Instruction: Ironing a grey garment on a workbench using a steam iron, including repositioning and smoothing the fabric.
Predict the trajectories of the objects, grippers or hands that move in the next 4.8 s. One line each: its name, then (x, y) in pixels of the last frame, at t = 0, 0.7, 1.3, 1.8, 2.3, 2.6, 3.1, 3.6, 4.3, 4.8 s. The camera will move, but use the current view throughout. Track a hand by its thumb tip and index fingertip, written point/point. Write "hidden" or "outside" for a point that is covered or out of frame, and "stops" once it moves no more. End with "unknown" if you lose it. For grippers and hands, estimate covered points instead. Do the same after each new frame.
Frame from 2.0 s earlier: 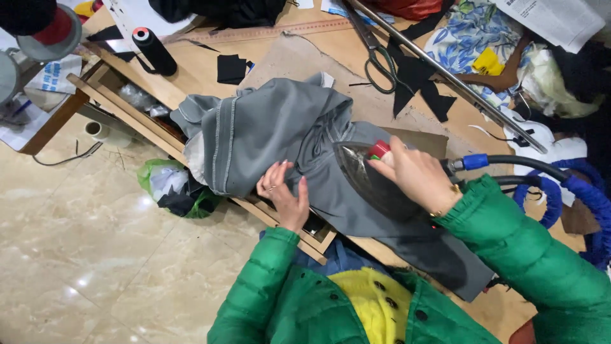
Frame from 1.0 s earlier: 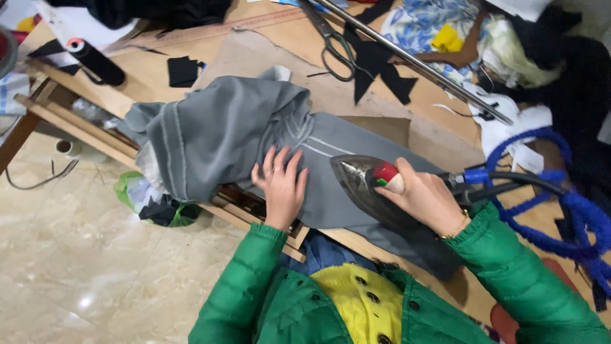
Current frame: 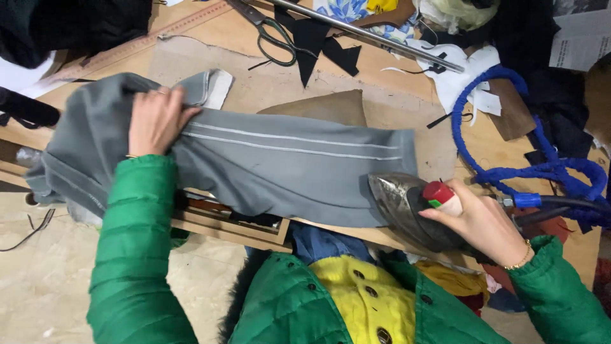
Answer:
grey trousers: (205, 155) (187, 152) (196, 153) (205, 156) (213, 149) (214, 152) (219, 159) (214, 154) (200, 124) (194, 135)
steam iron with red handle: (425, 212) (230, 149) (298, 161) (363, 180) (494, 221) (520, 224) (511, 218) stops
left hand: (202, 109)/(177, 96) (234, 154)/(219, 133) (276, 158)/(264, 135) (305, 169)/(292, 143) (299, 180)/(286, 154) (287, 189)/(273, 164) (185, 191)/(122, 203) (76, 168)/(23, 147) (217, 181)/(205, 168) (55, 151)/(53, 142)
right hand: (425, 217)/(443, 196) (264, 143)/(282, 129) (319, 160)/(335, 146) (364, 182)/(379, 168) (508, 204)/(500, 203) (544, 203)/(538, 220) (397, 197)/(417, 175) (460, 182)/(470, 162) (505, 146)/(503, 155) (500, 131)/(488, 136)

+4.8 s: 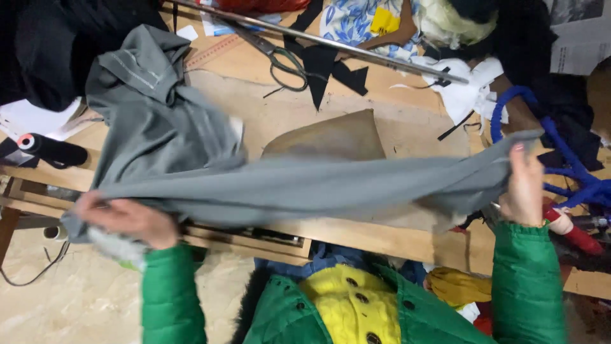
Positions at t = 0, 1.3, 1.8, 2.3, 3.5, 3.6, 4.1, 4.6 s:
grey trousers: (229, 172) (223, 162) (214, 177) (228, 168) (234, 172) (236, 175) (237, 176) (226, 176)
steam iron with red handle: (571, 239) (571, 239) (571, 239) (571, 239) (571, 239) (571, 239) (538, 232) (448, 214)
left hand: (106, 200)/(102, 191) (203, 155)/(207, 149) (159, 183)/(158, 186) (211, 138)/(206, 134) (337, 181)/(326, 159) (329, 176)/(315, 155) (339, 180)/(328, 159) (303, 166)/(292, 145)
right hand: (517, 143)/(505, 147) (406, 159)/(403, 153) (423, 242)/(424, 244) (407, 187)/(407, 184) (401, 179)/(400, 177) (432, 182)/(431, 182) (529, 229)/(545, 208) (461, 202)/(462, 181)

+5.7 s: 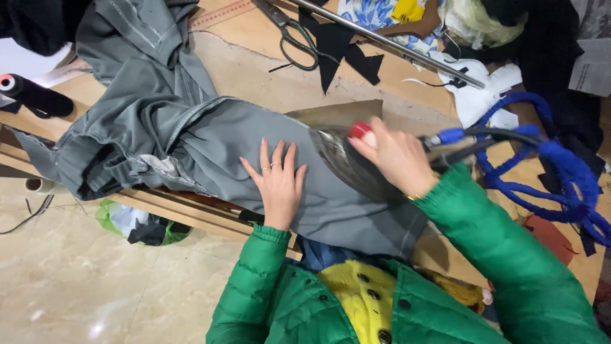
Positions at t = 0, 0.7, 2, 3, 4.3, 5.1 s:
grey trousers: (215, 143) (212, 143) (226, 156) (193, 142) (174, 132) (189, 137)
steam iron with red handle: (361, 161) (312, 142) (457, 230) (402, 229) (168, 124) (171, 193)
left hand: (307, 163)/(294, 146) (286, 169)/(275, 155) (246, 112)/(224, 116) (313, 164)/(308, 156) (231, 124)/(230, 108) (263, 167)/(259, 152)
right hand: (352, 142)/(370, 130) (302, 122)/(324, 111) (462, 214)/(466, 214) (415, 228)/(422, 205) (283, 139)/(306, 125) (297, 132)/(323, 122)

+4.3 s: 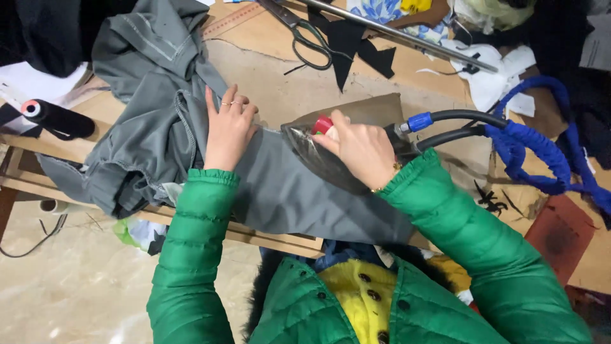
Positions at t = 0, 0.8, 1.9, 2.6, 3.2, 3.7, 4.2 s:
grey trousers: (200, 143) (218, 147) (241, 151) (231, 156) (266, 158) (264, 153) (259, 157)
steam iron with red handle: (336, 153) (389, 222) (566, 236) (602, 306) stops
left hand: (254, 129)/(253, 114) (292, 170)/(288, 156) (340, 175)/(340, 146) (335, 177)/(327, 177) (342, 177)/(343, 156) (250, 200)/(245, 190) (175, 222)/(159, 208)
right hand: (317, 142)/(338, 125) (332, 133)/(355, 121) (569, 211)/(571, 218) (405, 188)/(403, 188) (569, 128)/(572, 126) (520, 98)/(537, 78) (422, 144)/(422, 143)

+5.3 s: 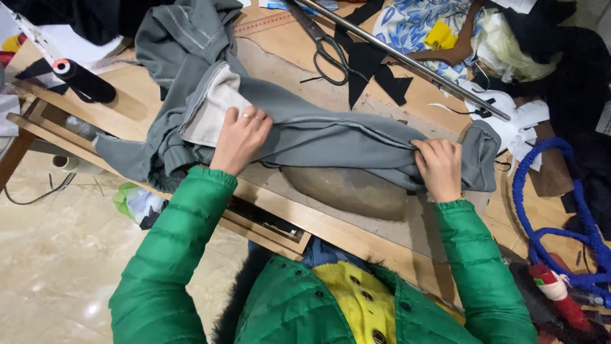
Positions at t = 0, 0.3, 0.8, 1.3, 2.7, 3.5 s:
grey trousers: (272, 124) (268, 125) (268, 123) (316, 56) (307, 118) (309, 121)
left hand: (263, 120)/(267, 120) (254, 142)/(257, 140) (255, 128)/(255, 119) outside (304, 153)/(300, 159) (303, 175)/(311, 169)
right hand: (419, 151)/(415, 141) (429, 147)/(425, 142) (441, 141)/(445, 130) (585, 61)/(584, 48) (339, 181)/(344, 164) (387, 186)/(381, 179)

